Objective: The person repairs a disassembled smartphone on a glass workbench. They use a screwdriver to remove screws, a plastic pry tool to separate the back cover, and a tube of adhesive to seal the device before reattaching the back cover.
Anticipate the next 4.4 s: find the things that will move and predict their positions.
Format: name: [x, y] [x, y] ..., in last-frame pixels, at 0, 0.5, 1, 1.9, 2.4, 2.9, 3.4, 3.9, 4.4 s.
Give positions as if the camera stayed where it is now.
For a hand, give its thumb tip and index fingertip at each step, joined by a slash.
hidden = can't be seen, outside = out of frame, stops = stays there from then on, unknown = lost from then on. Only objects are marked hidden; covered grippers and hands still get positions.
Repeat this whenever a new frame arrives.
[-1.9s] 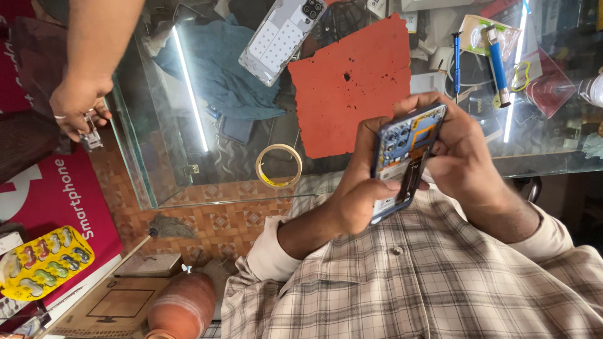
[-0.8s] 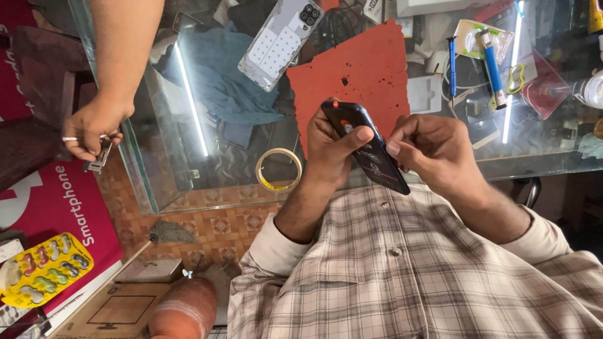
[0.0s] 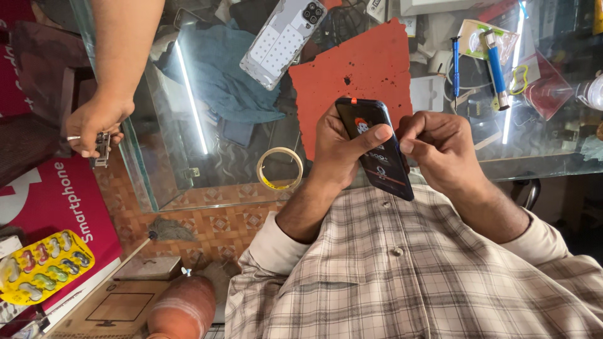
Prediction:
opened blue smartphone: [376, 148] [374, 148] [374, 147] [373, 128] [374, 111] [372, 109] [381, 106] [386, 105] [378, 104]
left hand: [383, 129]/[372, 113] [381, 129]/[367, 116] [382, 126]/[371, 112] [369, 113]/[360, 105] [343, 132]/[328, 95] [343, 136]/[350, 110] [369, 147]/[359, 112] [364, 135]/[357, 109] [393, 145]/[391, 133]
right hand: [403, 142]/[406, 147] [399, 143]/[404, 149] [401, 140]/[405, 146] [382, 157]/[404, 134] [396, 132]/[393, 128] [395, 122]/[382, 111] [399, 117]/[394, 112] [421, 131]/[414, 116] [453, 128]/[429, 109]

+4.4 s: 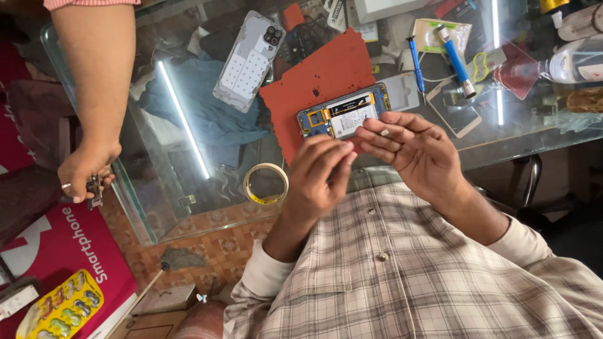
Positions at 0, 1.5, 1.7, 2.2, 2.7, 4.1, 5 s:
left hand: [355, 155]/[348, 145] [321, 141]/[319, 145] [325, 137]/[321, 142] [327, 136]/[321, 139] [327, 135]/[314, 139] [324, 135]/[316, 140] [314, 149]/[312, 139]
right hand: [411, 129]/[385, 115] [353, 137]/[355, 133] [349, 131]/[354, 127] [339, 132]/[343, 128] [337, 132]/[345, 126] [340, 125]/[345, 126] [331, 133]/[345, 125]

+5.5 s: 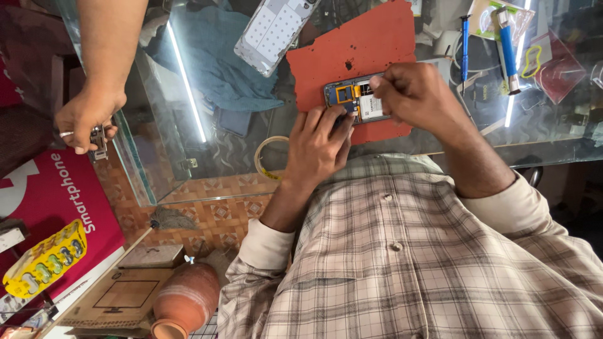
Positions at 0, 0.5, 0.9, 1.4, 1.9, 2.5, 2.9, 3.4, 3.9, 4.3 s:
thin blue screwdriver: [464, 50] [464, 50] [464, 50] [487, 28] [400, 101] [398, 102] [401, 102] [398, 104] [403, 100] [403, 97]
left hand: [348, 132]/[350, 117] [347, 127]/[324, 85] [350, 131]/[348, 110] [349, 131]/[349, 111] stops
right hand: [377, 84]/[382, 98] [461, 66]/[473, 65] [427, 83]/[428, 81] [466, 47]/[479, 48] [380, 109]/[386, 99] [378, 110]/[382, 100] [379, 112]/[384, 102] [376, 114]/[381, 104] [378, 109]/[384, 99] [380, 109]/[384, 99]

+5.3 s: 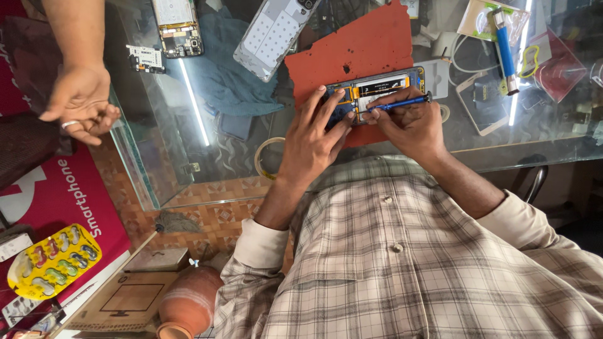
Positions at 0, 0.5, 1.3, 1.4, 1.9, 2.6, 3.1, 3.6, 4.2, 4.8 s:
thin blue screwdriver: [399, 104] [400, 104] [389, 106] [400, 99] [365, 100] [355, 96] [358, 94] [362, 96] [361, 96] [354, 96]
left hand: [347, 132]/[350, 118] [343, 133]/[351, 117] [349, 121]/[346, 117] [341, 119]/[339, 115] [301, 111]/[298, 101] [300, 114]/[297, 106] [303, 113]/[299, 107] stops
right hand: [378, 110]/[384, 101] [378, 110]/[384, 102] [382, 118]/[380, 114] [393, 109]/[387, 105] [362, 118]/[370, 109] [357, 111]/[367, 104] [359, 108]/[366, 101] [358, 110]/[367, 103] [364, 111]/[370, 101] [362, 113]/[367, 102]

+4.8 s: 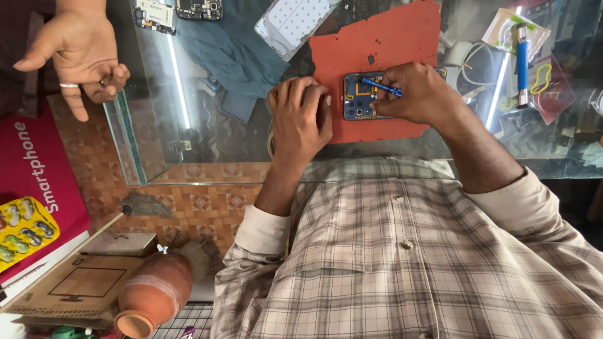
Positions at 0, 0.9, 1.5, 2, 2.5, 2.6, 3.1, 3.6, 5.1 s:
opened blue smartphone: [393, 94] [390, 96] [398, 98] [396, 91] [404, 137] [410, 143] [428, 157] [430, 156] [434, 151]
thin blue screwdriver: [382, 87] [402, 70] [482, 40] [517, 78] stops
left hand: [327, 100]/[324, 91] [371, 124]/[352, 77] [372, 130]/[369, 75] [378, 117]/[372, 74] [385, 144]/[393, 123] [386, 154]/[395, 132] [403, 184]/[410, 142] [402, 187]/[408, 139] [413, 186]/[411, 129]
right hand: [378, 108]/[384, 99] [391, 93]/[397, 88] [436, 93]/[457, 50] [383, 126]/[420, 55] [409, 145]/[413, 91] [414, 155]/[423, 107] [418, 172]/[436, 134] [417, 176]/[436, 130] [423, 171]/[437, 131]

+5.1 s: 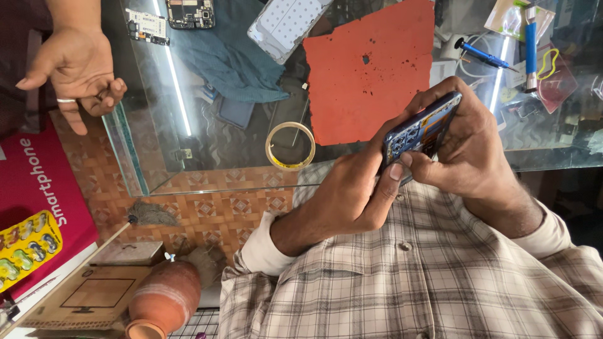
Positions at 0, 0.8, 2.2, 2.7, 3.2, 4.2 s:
opened blue smartphone: [420, 135] [386, 108] [379, 96] stops
grey phone back cover: [289, 24] [289, 24] [290, 24] [248, 77] [447, 86] [468, 104]
thin yellowish tape roll: [290, 146] [290, 146] [290, 146] [290, 146] [284, 137] [274, 122]
thick blue and silver tool: [530, 49] [530, 49] [523, 27] [541, 48] stops
left hand: [400, 169]/[396, 113] [344, 142]/[370, 104] [289, 58]/[252, 26] [255, 102]/[250, 112] [313, 136]/[299, 114] [298, 82]/[300, 76]
right hand: [410, 155]/[422, 115] [384, 166]/[416, 76] [496, 78]/[500, 61] [425, 93]/[435, 70] [474, 95]/[472, 78] [584, 52]/outside

